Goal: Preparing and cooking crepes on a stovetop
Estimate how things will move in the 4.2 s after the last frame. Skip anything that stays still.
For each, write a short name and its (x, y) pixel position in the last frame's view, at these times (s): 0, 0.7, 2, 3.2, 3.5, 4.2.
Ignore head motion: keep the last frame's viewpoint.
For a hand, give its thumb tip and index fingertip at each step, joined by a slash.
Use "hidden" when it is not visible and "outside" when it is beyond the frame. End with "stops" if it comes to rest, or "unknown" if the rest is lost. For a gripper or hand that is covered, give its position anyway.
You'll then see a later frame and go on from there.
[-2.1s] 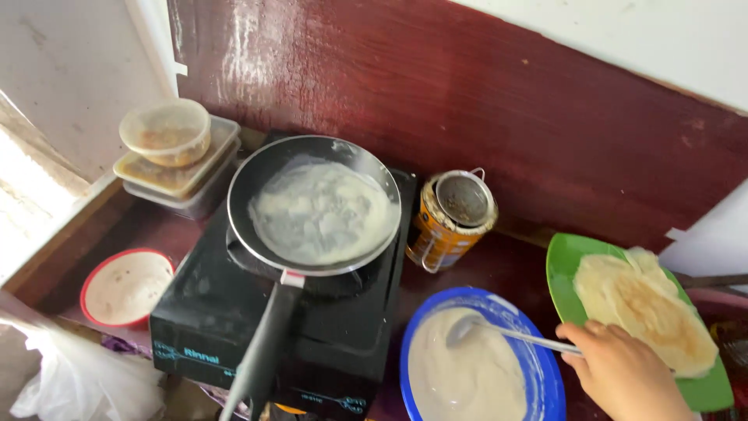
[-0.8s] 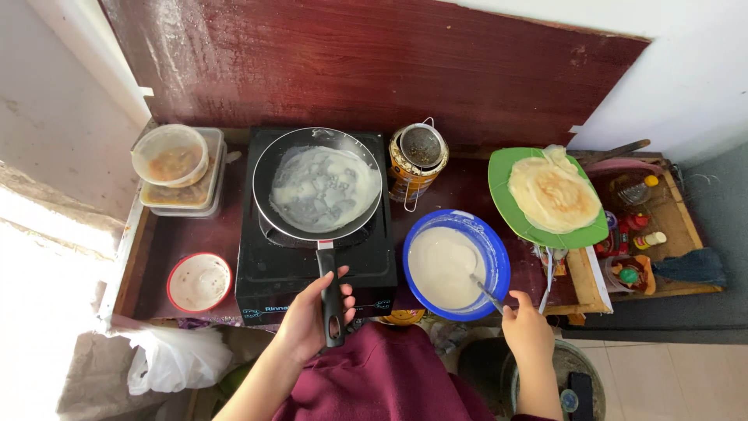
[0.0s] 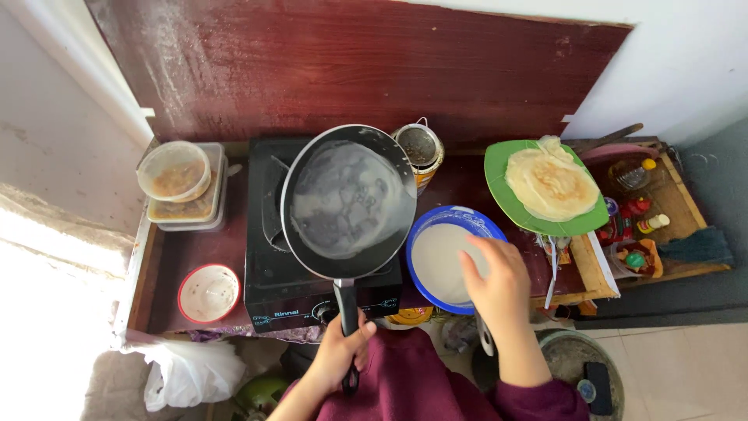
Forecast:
black frying pan with red underside: (348, 210) (370, 231) (373, 235) (378, 238) (378, 239) (339, 215)
left hand: (375, 325)/(358, 331) (384, 351)/(366, 356) (379, 350)/(360, 356) (381, 355)/(363, 359) (382, 356)/(364, 360) (353, 326)/(342, 335)
right hand: (465, 253)/(469, 240) (424, 193)/(424, 177) (418, 179)/(415, 174) (418, 190)/(418, 195) (422, 185)/(421, 187) (479, 273)/(484, 265)

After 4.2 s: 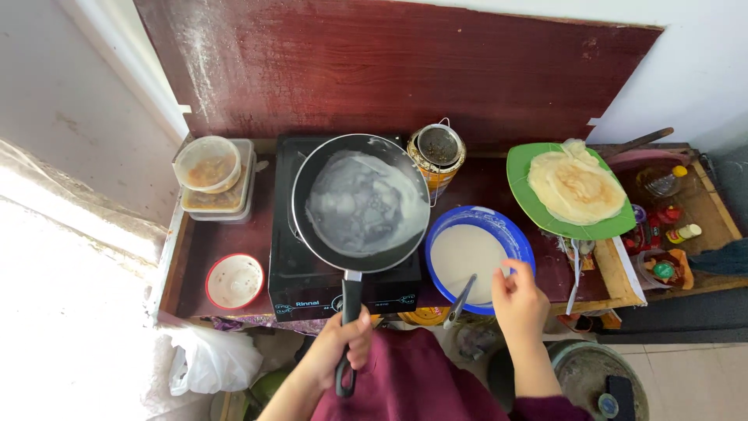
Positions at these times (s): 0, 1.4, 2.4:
black frying pan with red underside: (360, 212) (338, 188) (335, 186)
metal ladle: (462, 298) (476, 285) (488, 293)
left hand: (372, 318)/(361, 327) (329, 257)/(363, 262) (339, 324)/(356, 326)
right hand: (498, 272)/(504, 265) (455, 316)/(452, 301) (507, 323)/(512, 320)

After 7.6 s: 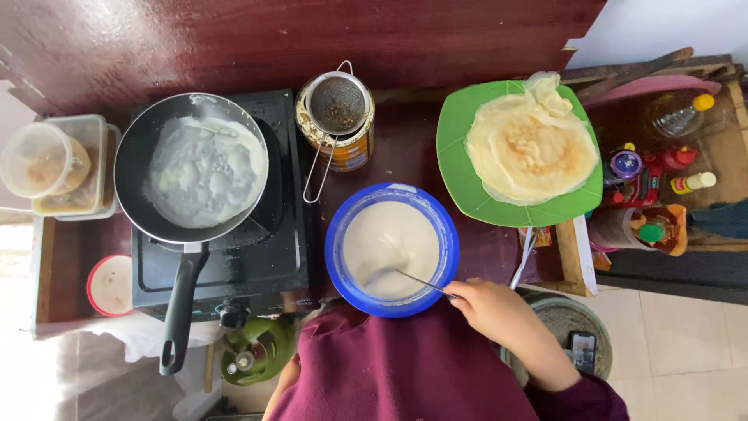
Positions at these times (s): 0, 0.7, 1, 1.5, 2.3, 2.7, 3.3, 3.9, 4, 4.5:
metal ladle: (411, 278) (396, 265) (414, 228) (416, 253) (406, 264) (434, 257) (419, 271) (391, 271) (398, 270) (410, 261)
left hand: (318, 405)/(315, 398) (321, 365)/(317, 361) (318, 371)/(316, 368) (319, 364)/(316, 359) (307, 366)/(305, 364) (291, 365)/(290, 359) (272, 370)/(271, 365) (262, 365)/(260, 360) (262, 367)/(260, 361) (257, 361)/(259, 353)
right hand: (456, 302)/(443, 292) (437, 284)/(430, 271) (447, 255)/(447, 245) (455, 283)/(452, 262) (436, 290)/(436, 278) (456, 296)/(462, 291) (435, 311)/(442, 308) (408, 308)/(416, 299) (413, 314)/(419, 304) (418, 299)/(426, 304)

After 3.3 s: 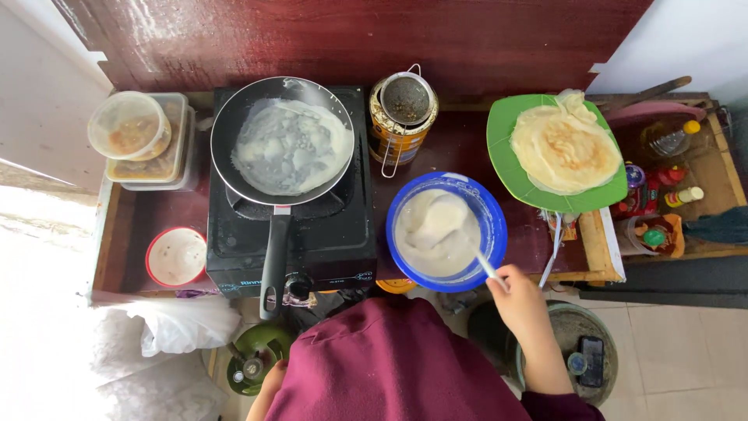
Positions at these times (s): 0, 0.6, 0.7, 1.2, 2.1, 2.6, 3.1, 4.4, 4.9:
metal ladle: (472, 247) (448, 245) (454, 244) (465, 236) (456, 241) (475, 249) (465, 264) (450, 274) (473, 229)
left hand: (299, 364)/(295, 361) (288, 359)/(282, 357) (288, 361)/(282, 357) (282, 355)/(282, 349) (282, 356)/(281, 353) (287, 363)/(282, 358) (286, 365)/(282, 361) (291, 357)/(285, 355) (292, 355)/(285, 352)
right hand: (490, 281)/(494, 280) (467, 277)/(471, 272) (472, 281)/(474, 276) (475, 269)/(479, 276) (470, 271)/(474, 273) (488, 287)/(491, 282) (486, 292)/(493, 306) (471, 285)/(488, 296) (487, 279)/(492, 276)

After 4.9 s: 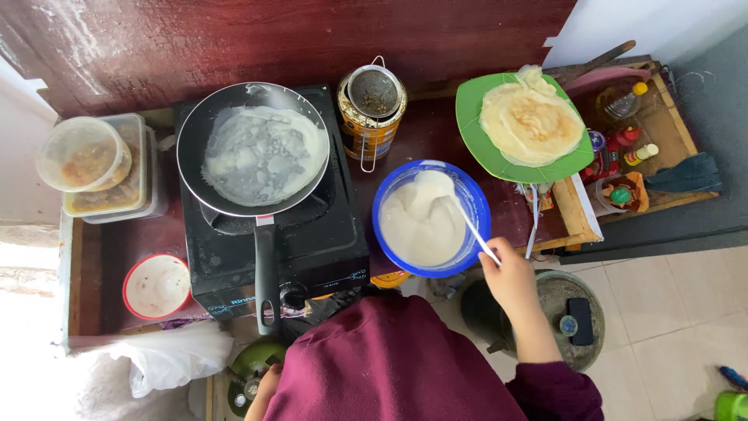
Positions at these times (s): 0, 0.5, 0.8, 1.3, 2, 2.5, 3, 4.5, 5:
metal ladle: (460, 210) (462, 214) (435, 223) (454, 262) (441, 205) (443, 233) (464, 208) (456, 208) (436, 223)
left hand: (295, 366)/(287, 364) (295, 367)/(289, 365) (291, 369)/(287, 366) (291, 370)/(286, 367) (289, 370)/(285, 365) (289, 369)/(286, 365) (289, 369)/(285, 365) (312, 366)/(305, 371) (339, 347)/(335, 348)
right hand: (481, 256)/(485, 253) (476, 252)/(481, 247) (453, 249)/(460, 259) (487, 285)/(491, 297) (468, 232)/(477, 235) (465, 253)/(475, 268) (487, 247)/(482, 228) (496, 240)/(490, 233) (478, 236)/(468, 231)

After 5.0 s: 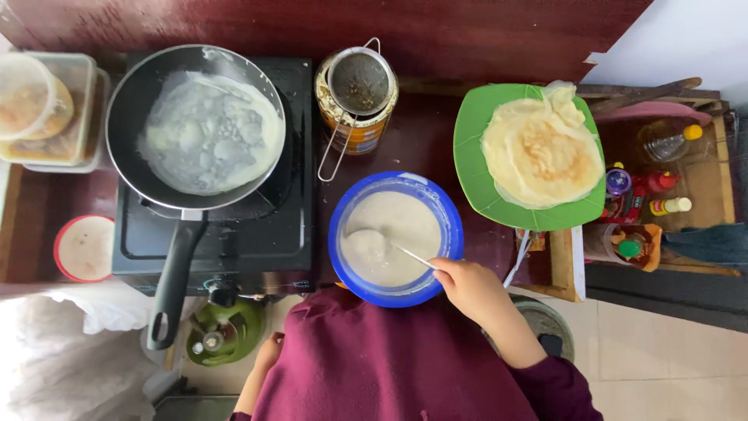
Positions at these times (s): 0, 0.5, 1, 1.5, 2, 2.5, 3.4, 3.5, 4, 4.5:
metal ladle: (399, 248) (413, 265) (414, 213) (431, 268) (424, 219) (435, 216) (403, 233) (418, 238) (426, 242) (384, 266)
left hand: (290, 332)/(288, 330) (292, 334)/(289, 334) (292, 344)/(292, 343) (297, 341)/(295, 342) (296, 344)/(295, 344) (293, 338)/(294, 336) (252, 337)/(248, 335) (246, 335)/(245, 335) (228, 332)/(227, 338) (231, 341)/(228, 344)
right hand: (439, 275)/(431, 265) (458, 283)/(457, 279) (451, 244)/(454, 242) (469, 274)/(475, 293) (467, 257)/(470, 253) (479, 254)/(470, 238) (428, 287)/(434, 282) (435, 293)/(441, 286) (434, 290)/(441, 291) (404, 302)/(405, 298)

